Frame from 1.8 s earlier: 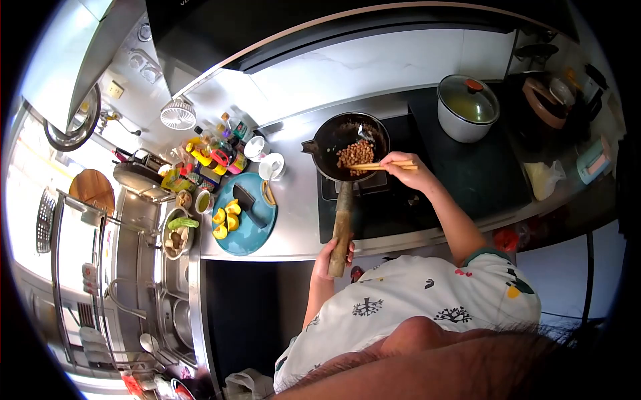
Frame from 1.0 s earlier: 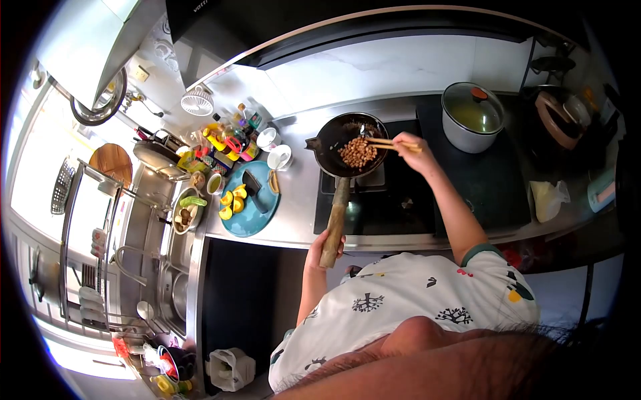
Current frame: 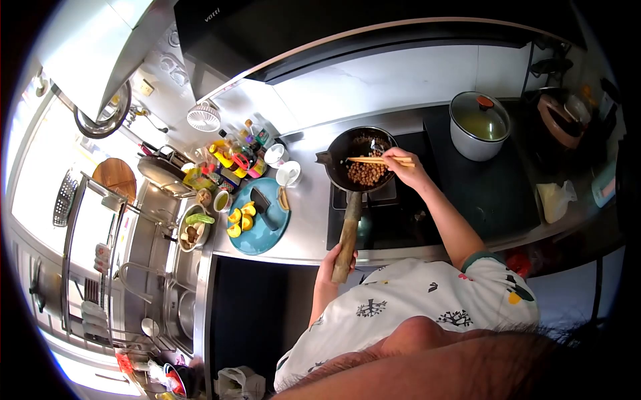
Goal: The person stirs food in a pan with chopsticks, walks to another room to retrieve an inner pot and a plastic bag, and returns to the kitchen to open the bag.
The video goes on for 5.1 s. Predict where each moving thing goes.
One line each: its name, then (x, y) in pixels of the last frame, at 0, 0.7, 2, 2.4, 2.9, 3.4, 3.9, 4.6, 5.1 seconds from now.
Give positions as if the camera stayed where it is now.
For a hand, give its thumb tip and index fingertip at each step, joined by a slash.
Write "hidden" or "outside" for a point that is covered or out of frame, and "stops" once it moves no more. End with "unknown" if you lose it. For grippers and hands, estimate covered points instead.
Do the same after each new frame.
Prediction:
pair of wooden chopsticks: (381, 161) (395, 175) (379, 180) (390, 176) (373, 193) (386, 169) (377, 177) (389, 167) (381, 187)
left hand: (337, 244)/(352, 243) (321, 238)/(333, 243) (329, 242)/(342, 241) stops
right hand: (383, 159)/(383, 160) (400, 174)/(399, 174) (385, 180)/(383, 178) (393, 178)/(393, 177) (375, 195)/(376, 193) (387, 174)/(388, 172) (378, 177)/(382, 178) (389, 164)/(393, 168) (379, 189)/(382, 187)

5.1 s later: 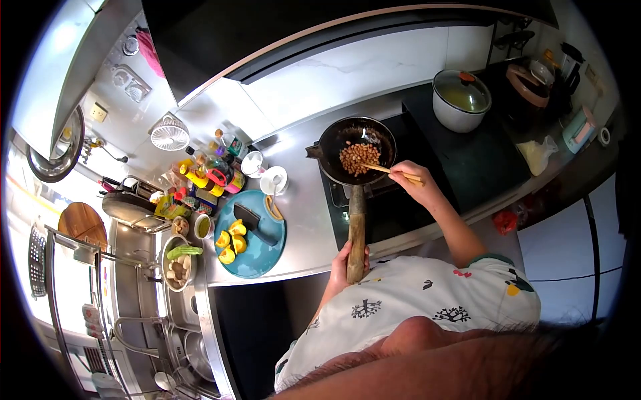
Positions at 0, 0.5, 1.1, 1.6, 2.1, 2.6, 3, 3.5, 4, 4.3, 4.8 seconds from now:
pair of wooden chopsticks: (395, 173) (410, 176) (406, 177) (406, 178) (408, 179) (409, 179) (411, 182) (400, 184) (386, 190) (386, 188) (398, 174)
left hand: (348, 242)/(362, 241) (346, 242)/(363, 244) (347, 242)/(363, 243) (348, 242)/(363, 245) (347, 242)/(366, 249) (347, 241)/(365, 249) (348, 242)/(365, 248) (351, 219)/(351, 219) (401, 197)/(402, 196) (375, 209)/(378, 211) (322, 280)/(318, 281)
right hand: (393, 175)/(396, 172) (416, 190)/(417, 184) (414, 197)/(415, 188) (414, 197)/(415, 188) (414, 196)/(415, 188) (413, 196)/(414, 188) (420, 186)/(415, 179) (410, 191)/(408, 169) (398, 201)/(393, 181) (397, 197)/(392, 176) (407, 181)/(405, 161)

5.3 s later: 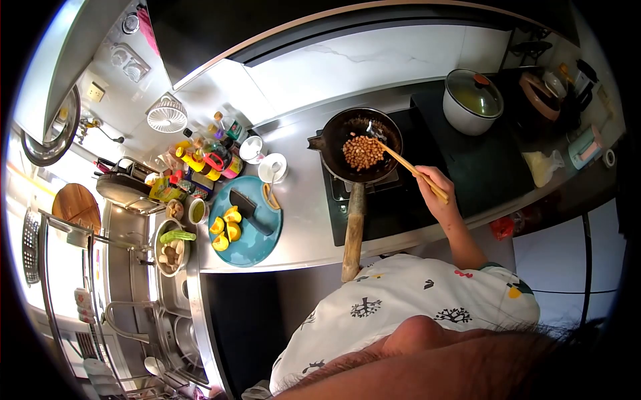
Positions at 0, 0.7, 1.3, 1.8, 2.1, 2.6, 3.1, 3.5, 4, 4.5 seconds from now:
pair of wooden chopsticks: (412, 169) (415, 154) (408, 166) (389, 187) (411, 158) (379, 176) (408, 166) (390, 174) (389, 162) (414, 160)
left hand: (318, 314)/(316, 317) (299, 270)/(303, 274) (340, 235)/(365, 240) (345, 234)/(367, 239) stops
right hand: (421, 175)/(419, 168) (421, 158)/(421, 155) (413, 169)/(411, 166) (392, 190)/(390, 188) (419, 162)/(417, 159) (386, 178)/(384, 176) (413, 171)/(411, 168) (397, 180)/(395, 178) (393, 166)/(391, 164) (420, 165)/(418, 162)

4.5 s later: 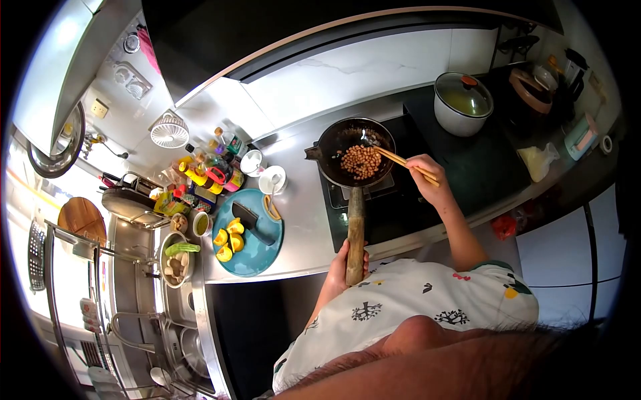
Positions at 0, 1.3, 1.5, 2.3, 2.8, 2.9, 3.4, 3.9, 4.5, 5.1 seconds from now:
black pan with wooden handle: (357, 156) (341, 156) (341, 156) (341, 156) hidden hidden hidden hidden hidden hidden
pair of wooden chopsticks: (406, 164) (383, 183) hidden hidden hidden hidden hidden hidden hidden hidden
left hand: (344, 240)/(365, 243) (371, 339)/(384, 331) (408, 380)/(418, 372) outside unknown
right hand: (411, 168)/(408, 166) (413, 257)/(406, 244) (416, 329)/(407, 328) outside outside unknown

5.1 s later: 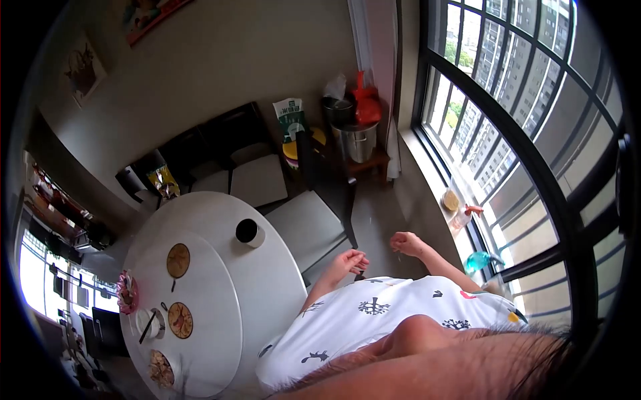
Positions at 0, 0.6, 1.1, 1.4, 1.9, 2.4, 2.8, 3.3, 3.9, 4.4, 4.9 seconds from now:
black inner pot: (339, 109) (339, 109) (339, 109) (338, 117) (333, 114) (336, 105) (288, 106) (265, 188) (272, 292) (266, 301) (268, 246)
clear plastic bag of green beans: (337, 92) (337, 92) (334, 98) (336, 90) (338, 70) (354, 52) (350, 61) (344, 102) (344, 115) (344, 115) (337, 105)
left hand: (359, 255)/(365, 256) (330, 149)/(334, 151) (332, 116)/(331, 122) (335, 118)/(333, 129) (334, 115)/(333, 125) (330, 114)/(326, 116) (294, 117)/(290, 120) (288, 202)/(286, 206) (293, 294)/(292, 294) (279, 306)/(282, 302) (279, 223)/(276, 236)
right hand: (393, 243)/(391, 244) (347, 103)/(351, 101) (337, 102)/(338, 102) (336, 89)/(335, 93) (337, 67)/(334, 66) (353, 43)/(354, 47) (348, 57)/(347, 59) (344, 91)/(341, 94) (344, 99)/(342, 102) (352, 99)/(349, 99) (339, 104)/(336, 102)

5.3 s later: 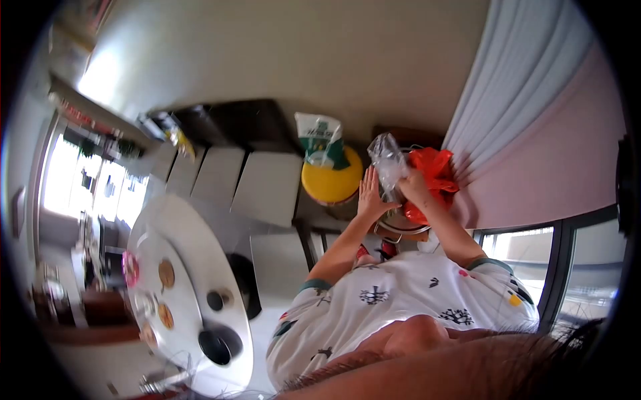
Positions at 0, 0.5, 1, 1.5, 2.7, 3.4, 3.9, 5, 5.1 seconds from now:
clear plastic bag of green beans: (389, 168) (388, 175) (389, 189) (392, 190) (389, 200) stops
left hand: (395, 203)/(377, 171) (409, 171)/(411, 162) (405, 179)/(409, 168) (387, 156)/(392, 155) (395, 180)/(400, 165) (393, 179)/(393, 172) (392, 168)/(393, 168) (393, 176)/(394, 171) (391, 175)/(393, 170)
right hand: (394, 177)/(390, 167) (372, 211)/(362, 204) (401, 176)/(406, 180) (401, 164)/(405, 167) (388, 178)/(393, 177) (391, 179)/(396, 178) (391, 181)/(392, 177) (392, 177)/(398, 174) (392, 177)/(398, 175)

